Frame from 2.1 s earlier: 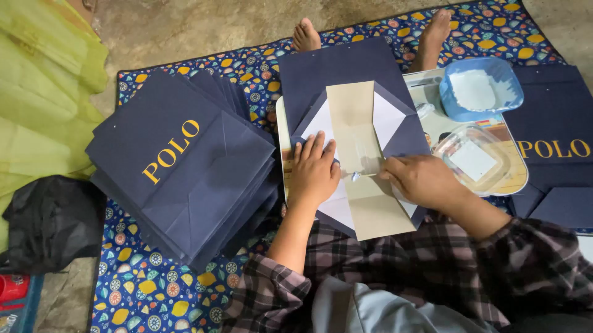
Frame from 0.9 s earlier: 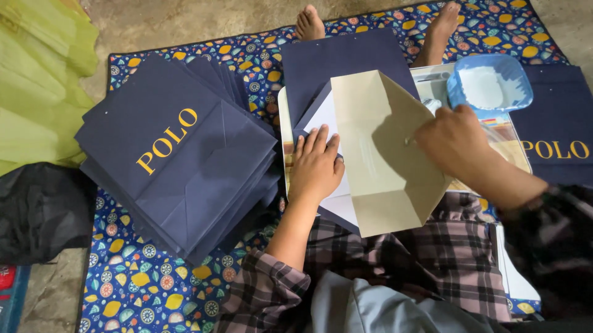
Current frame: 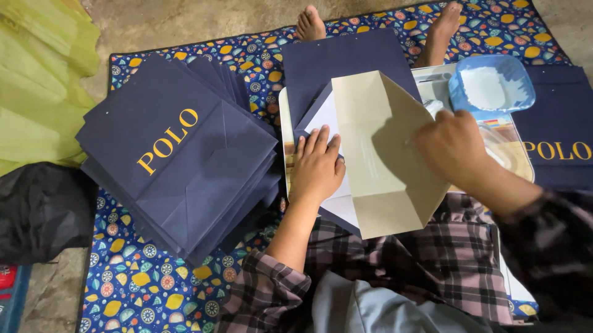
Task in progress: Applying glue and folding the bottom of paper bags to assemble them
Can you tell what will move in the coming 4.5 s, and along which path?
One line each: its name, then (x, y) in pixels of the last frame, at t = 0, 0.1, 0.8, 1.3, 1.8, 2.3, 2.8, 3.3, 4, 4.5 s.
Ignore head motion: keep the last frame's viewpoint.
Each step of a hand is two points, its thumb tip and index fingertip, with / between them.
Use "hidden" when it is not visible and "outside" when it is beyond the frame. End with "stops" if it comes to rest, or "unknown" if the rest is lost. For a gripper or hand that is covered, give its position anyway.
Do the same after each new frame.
small glue brush: (419, 153) (418, 153) (410, 124) (421, 149) (392, 123) (381, 139) (376, 143) (376, 142) (474, 103) (483, 91)
right hand: (431, 137)/(431, 143) (435, 148)/(438, 157) (418, 114)/(423, 123) (439, 146)/(434, 148) (401, 129)/(402, 130) (384, 141)/(391, 141) (381, 144)/(390, 146) (384, 144)/(389, 145) (493, 110)/(489, 106) (492, 89)/(503, 90)

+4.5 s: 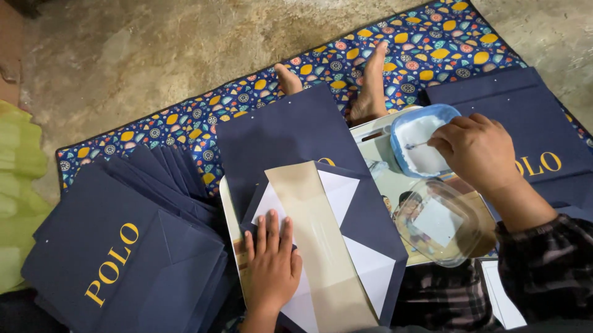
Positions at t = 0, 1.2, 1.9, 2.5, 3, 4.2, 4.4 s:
navy POLO paper bag with open bottom flaps: (306, 202) (311, 239) stops
small glue brush: (424, 143) (425, 152) (310, 187) (304, 185) (296, 184) (318, 176) (306, 178)
left hand: (297, 251)/(289, 219) (305, 282)/(293, 249) (307, 262)/(286, 234) (298, 241)/(285, 214) (290, 237)/(279, 227) stops
right hand: (432, 142)/(444, 140) (446, 150)/(442, 157) (324, 187)/(321, 185) (315, 185)/(313, 180) (302, 184)/(303, 179) (324, 171)/(322, 170) (313, 176)/(313, 174)

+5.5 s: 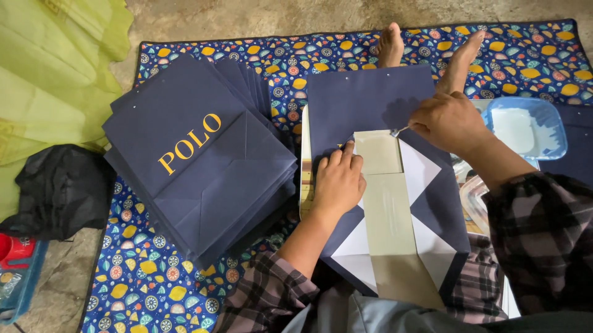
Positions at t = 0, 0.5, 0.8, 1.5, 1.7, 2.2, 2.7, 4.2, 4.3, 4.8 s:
small glue brush: (408, 129) (379, 131) (371, 129) (334, 168) (332, 171) (364, 139) (364, 139) (416, 134) (411, 131) (431, 148)
left hand: (361, 176)/(354, 161) (369, 191)/(361, 165) (371, 196)/(361, 167) (377, 187)/(364, 171) (379, 187)/(364, 171) (375, 195)/(366, 167) (375, 188)/(365, 167) (369, 193)/(375, 169) stops
right hand: (418, 124)/(417, 123) (385, 131)/(385, 126) (380, 131)/(380, 126) (343, 169)/(347, 169) (340, 173)/(342, 171) (375, 139)/(376, 137) (373, 141)/(374, 138) (424, 134)/(425, 129) (420, 129)/(420, 126) (445, 151)/(448, 150)

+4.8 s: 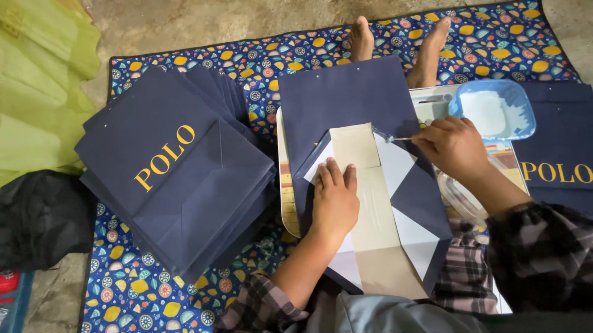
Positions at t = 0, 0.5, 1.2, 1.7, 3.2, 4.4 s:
small glue brush: (406, 139) (435, 154) (400, 132) (383, 119) (427, 136) (402, 108)
right hand: (419, 141)/(422, 139) (448, 152)/(450, 156) (406, 130)/(409, 126) (392, 117)/(394, 115) (440, 136)/(443, 138) (412, 112)/(413, 110)

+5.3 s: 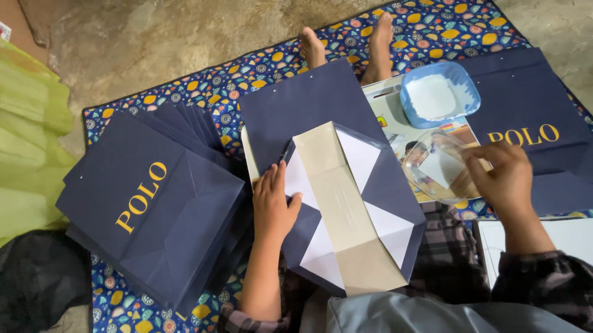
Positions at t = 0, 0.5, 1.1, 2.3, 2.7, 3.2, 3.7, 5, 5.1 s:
navy POLO paper bag with open bottom flaps: (326, 171) (327, 174) (329, 169) (321, 167) (320, 166) (320, 165) (310, 171) stops
small crumpled white wiping cloth: (397, 143) (397, 143) hidden (404, 127) (363, 157) (367, 157) (319, 194) (277, 197) (273, 191)
left hand: (297, 193)/(283, 163) (297, 199)/(277, 165) (293, 194)/(275, 162) (302, 198)/(305, 182) (304, 199)/(307, 182) (304, 199)/(307, 181) (268, 203)/(251, 170) (264, 229)/(245, 171) (265, 229)/(246, 170)
right hand: (472, 157)/(467, 156) (390, 174)/(392, 154) (376, 160)/(371, 142) (404, 131)/(400, 125) (373, 158)/(365, 158) (380, 156)/(369, 156) (327, 191)/(317, 192) (282, 193)/(279, 198) (272, 187)/(271, 190)

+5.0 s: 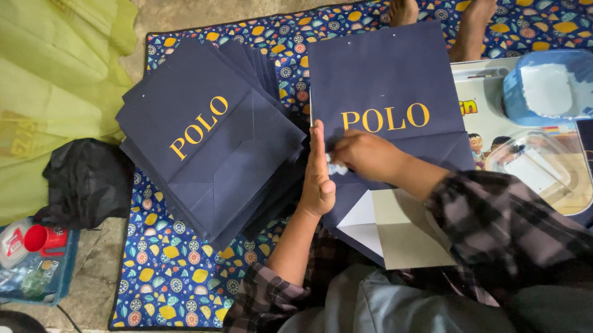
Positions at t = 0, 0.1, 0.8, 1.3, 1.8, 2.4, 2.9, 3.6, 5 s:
navy POLO paper bag with open bottom flaps: (389, 141) (390, 140) (392, 142) (392, 142) (394, 143) (390, 144) (387, 147) (383, 116) (382, 114)
small glue brush: (542, 165) (542, 165) (542, 165) (542, 165) (542, 165) (542, 165) (542, 165) (542, 165) (416, 171)
small crumpled white wiping cloth: (336, 166) (332, 159) (359, 185) (362, 157) (396, 170) (420, 188) (486, 113) stops
left hand: (329, 193)/(319, 129) (331, 193)/(320, 128) (339, 192)/(330, 128) (348, 190)/(338, 131) (358, 185)/(361, 141) (369, 175)/(370, 150) (368, 182)/(369, 153) (363, 149)/(362, 123) (376, 197)/(363, 154)
right hand: (340, 163)/(336, 167) (330, 155)/(329, 157) (366, 187)/(359, 186) (371, 158)/(364, 153) (406, 171)/(399, 167) (425, 196)/(421, 195) (487, 132)/(480, 126) (548, 201)/(547, 192) (431, 178)/(429, 173)

